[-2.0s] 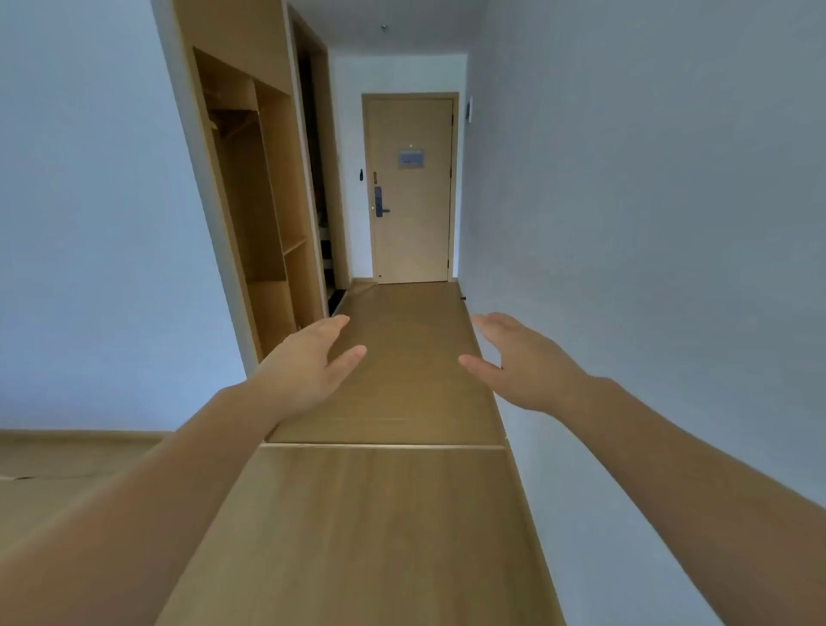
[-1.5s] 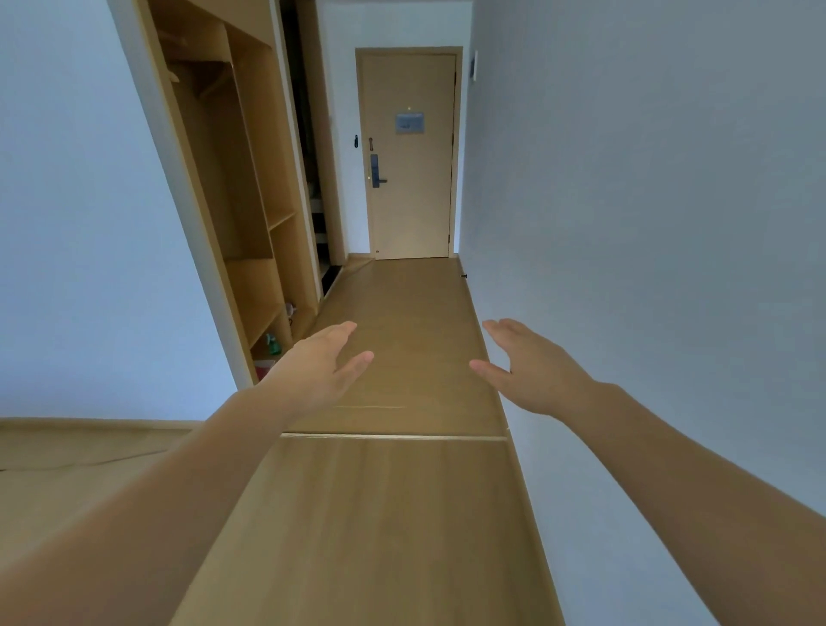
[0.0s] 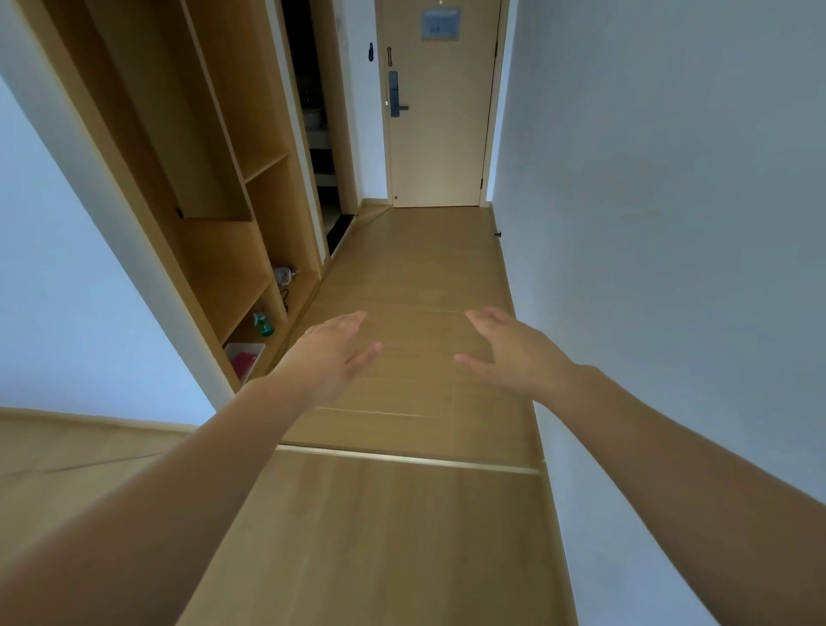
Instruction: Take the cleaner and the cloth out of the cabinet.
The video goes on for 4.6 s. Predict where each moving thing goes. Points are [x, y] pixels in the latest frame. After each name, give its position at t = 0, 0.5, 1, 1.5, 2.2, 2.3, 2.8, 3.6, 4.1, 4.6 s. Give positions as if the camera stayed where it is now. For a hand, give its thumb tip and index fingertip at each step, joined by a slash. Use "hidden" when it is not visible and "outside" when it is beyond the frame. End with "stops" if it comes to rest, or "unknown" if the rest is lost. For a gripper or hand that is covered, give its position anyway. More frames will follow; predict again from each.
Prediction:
left hand: [379, 342]/[364, 305] [406, 273]/[389, 251] [395, 238]/[378, 228] [361, 196]/[348, 189] [346, 172]/[336, 168] [347, 169]/[335, 165] [317, 171]/[296, 169] [245, 166]/[223, 166] [228, 168]/[206, 167] [212, 172]/[190, 171]
right hand: [456, 351]/[468, 304] [459, 267]/[463, 236] [435, 225]/[432, 203] [393, 193]/[393, 177] [372, 166]/[365, 153] [371, 163]/[362, 151] [339, 163]/[326, 152] [262, 160]/[248, 150] [238, 163]/[220, 156] [221, 169]/[204, 164]

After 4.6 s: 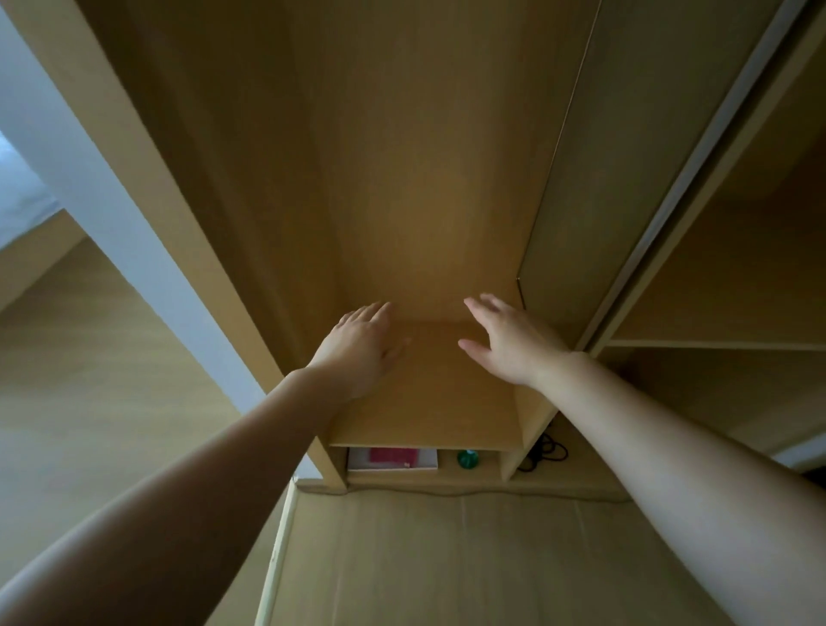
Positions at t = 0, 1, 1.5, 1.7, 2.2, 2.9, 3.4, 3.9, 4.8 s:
green spray bottle: [469, 458] [469, 458] [469, 458] [469, 458] [469, 458] [457, 478] [416, 496] [394, 505] [363, 509]
left hand: [408, 333]/[389, 294] [384, 483]/[385, 464] [406, 493]/[409, 475] [412, 485]/[415, 467] [415, 486]/[418, 463] [412, 493]/[415, 471] [409, 488]/[404, 480] [394, 492]/[389, 491] [361, 496]/[359, 492]
right hand: [458, 337]/[465, 291] [420, 480]/[420, 462] [432, 503]/[433, 485] [443, 493]/[444, 473] [459, 467]/[463, 442] [452, 473]/[452, 464] [414, 491]/[412, 485] [407, 486]/[405, 478] [404, 462]/[400, 463]

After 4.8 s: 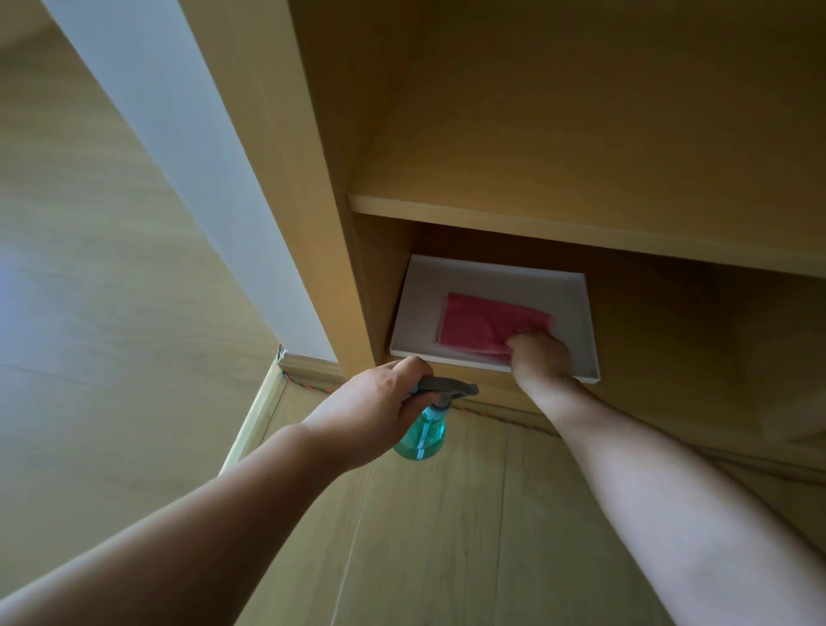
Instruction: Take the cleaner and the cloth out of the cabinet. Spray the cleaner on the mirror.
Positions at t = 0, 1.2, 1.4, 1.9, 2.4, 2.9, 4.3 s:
green spray bottle: [426, 426] outside hidden hidden hidden hidden hidden
pink cloth: [490, 325] [674, 387] outside hidden hidden hidden hidden
left hand: [437, 387]/[428, 378] [707, 330]/[709, 306] outside unknown
right hand: [522, 345]/[508, 348] [770, 240]/[755, 214] outside unknown

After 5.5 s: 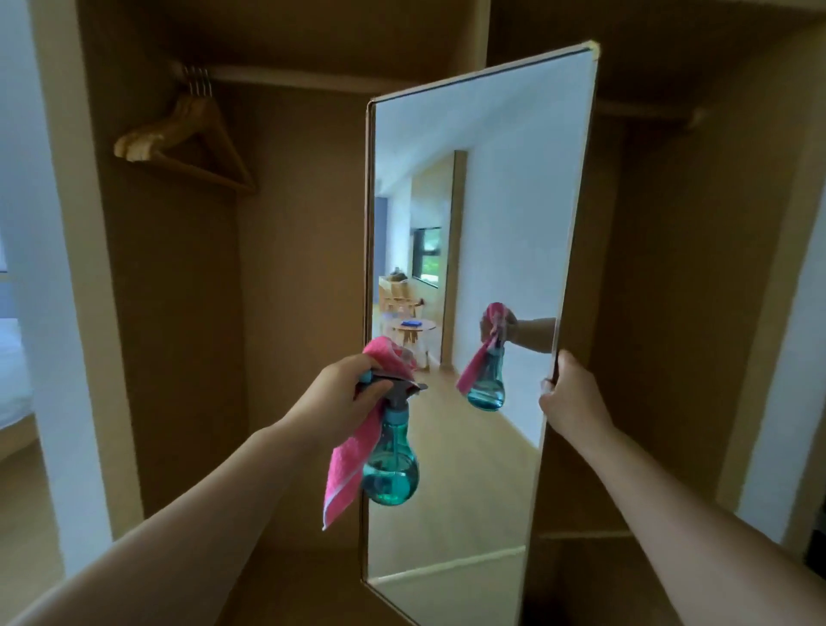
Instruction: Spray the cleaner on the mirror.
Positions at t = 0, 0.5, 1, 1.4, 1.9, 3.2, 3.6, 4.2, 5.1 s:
green spray bottle: [391, 456] [419, 462] [403, 470] [424, 472] [430, 475] [503, 377] [556, 291] [572, 297] [522, 308]
pink cloth: [356, 445] [383, 452] [371, 458] [391, 451] [390, 458] [385, 365] [385, 337] [371, 350] [331, 348]
framed rectangular mirror: [467, 336] [458, 351] [447, 350] [453, 349] stops
left hand: [384, 379]/[384, 379] [408, 385]/[412, 386] [397, 395]/[403, 398] [418, 397]/[413, 400] [421, 399]/[412, 393] [380, 308]/[402, 296] [382, 279]/[397, 274] [356, 291]/[401, 285] [329, 309]/[358, 281]
right hand: [539, 380]/[552, 353] [560, 374]/[553, 360] [537, 363]/[539, 345] [460, 392]/[457, 397] [417, 438]/[427, 391] [499, 299]/[487, 288] [563, 215]/[554, 216] [576, 220]/[568, 218] [518, 232]/[512, 234]

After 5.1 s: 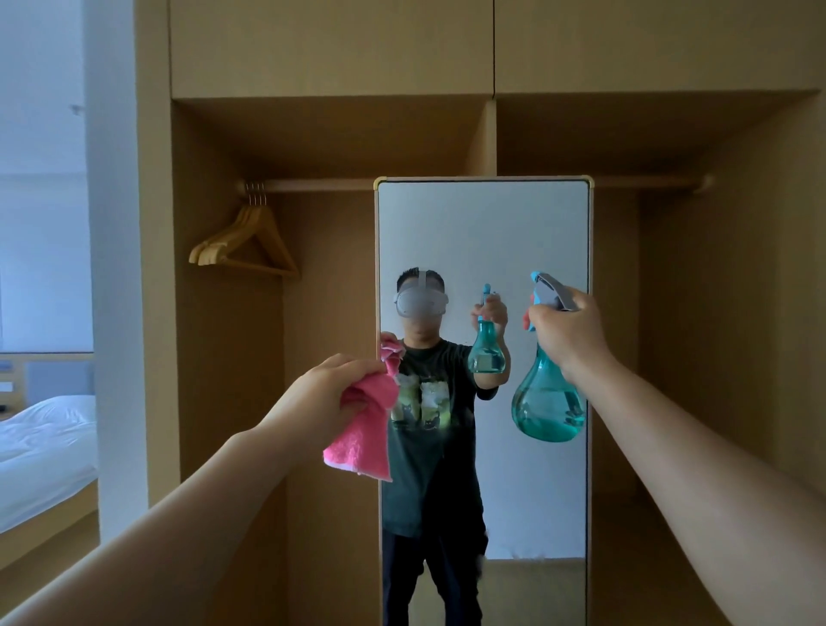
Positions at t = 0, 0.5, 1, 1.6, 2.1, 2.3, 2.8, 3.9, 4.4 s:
green spray bottle: [547, 383] [507, 388] [500, 399] [481, 477] [507, 504] [522, 506] [572, 507] [646, 553] outside
pink cloth: [365, 430] [348, 435] [341, 440] [348, 467] [356, 483] [364, 489] [391, 491] [425, 533] [429, 577]
left hand: [363, 392]/[389, 366] [345, 398]/[371, 371] [339, 401]/[362, 374] [349, 432]/[368, 402] [355, 447]/[379, 421] [361, 450]/[388, 426] [386, 460]/[412, 433] [417, 501]/[444, 474] [419, 543]/[444, 513]
right hand: [535, 312]/[530, 313] [487, 309]/[477, 312] [484, 323]/[473, 330] [458, 393]/[452, 388] [481, 420]/[478, 423] [501, 424]/[509, 435] [549, 423]/[553, 435] [619, 458]/[610, 451] [594, 523]/[593, 509]

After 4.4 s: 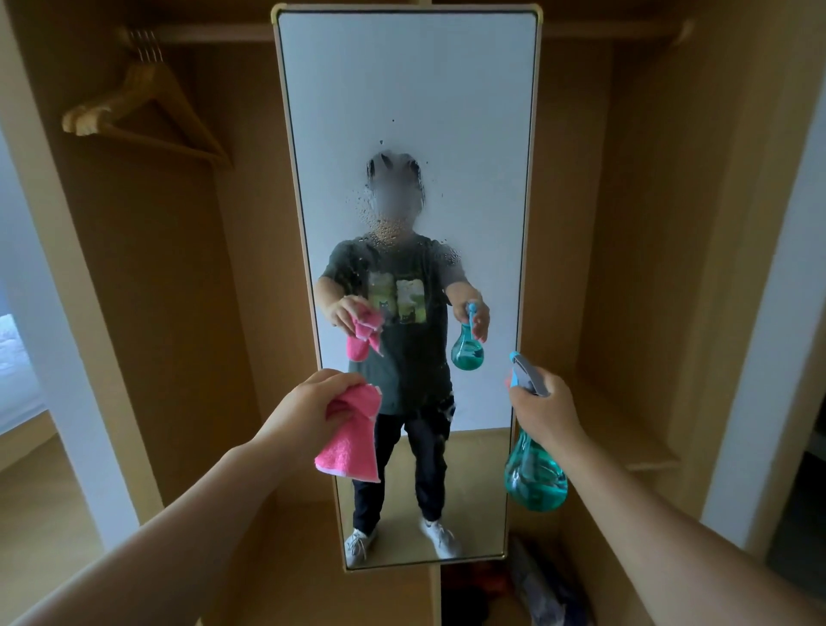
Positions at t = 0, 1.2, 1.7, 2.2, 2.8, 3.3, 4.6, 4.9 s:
green spray bottle: [534, 461] [470, 475] [442, 476] [407, 498] [401, 572] [418, 593] [524, 590] [540, 599]
pink cloth: [352, 434] [290, 461] [265, 465] [236, 483] [256, 522] [270, 535] [344, 536] [361, 537]
left hand: [344, 408]/[368, 381] [281, 433]/[305, 403] [257, 435]/[278, 405] [226, 453]/[250, 420] [247, 492]/[269, 460] [264, 505]/[285, 474] [335, 505]/[361, 480] [352, 506]/[379, 486]
right hand: [510, 384]/[512, 372] [444, 400]/[441, 400] [414, 404]/[405, 383] [378, 419]/[372, 419] [374, 495]/[365, 488] [385, 510]/[386, 500] [499, 505]/[497, 483] [515, 511]/[509, 498]

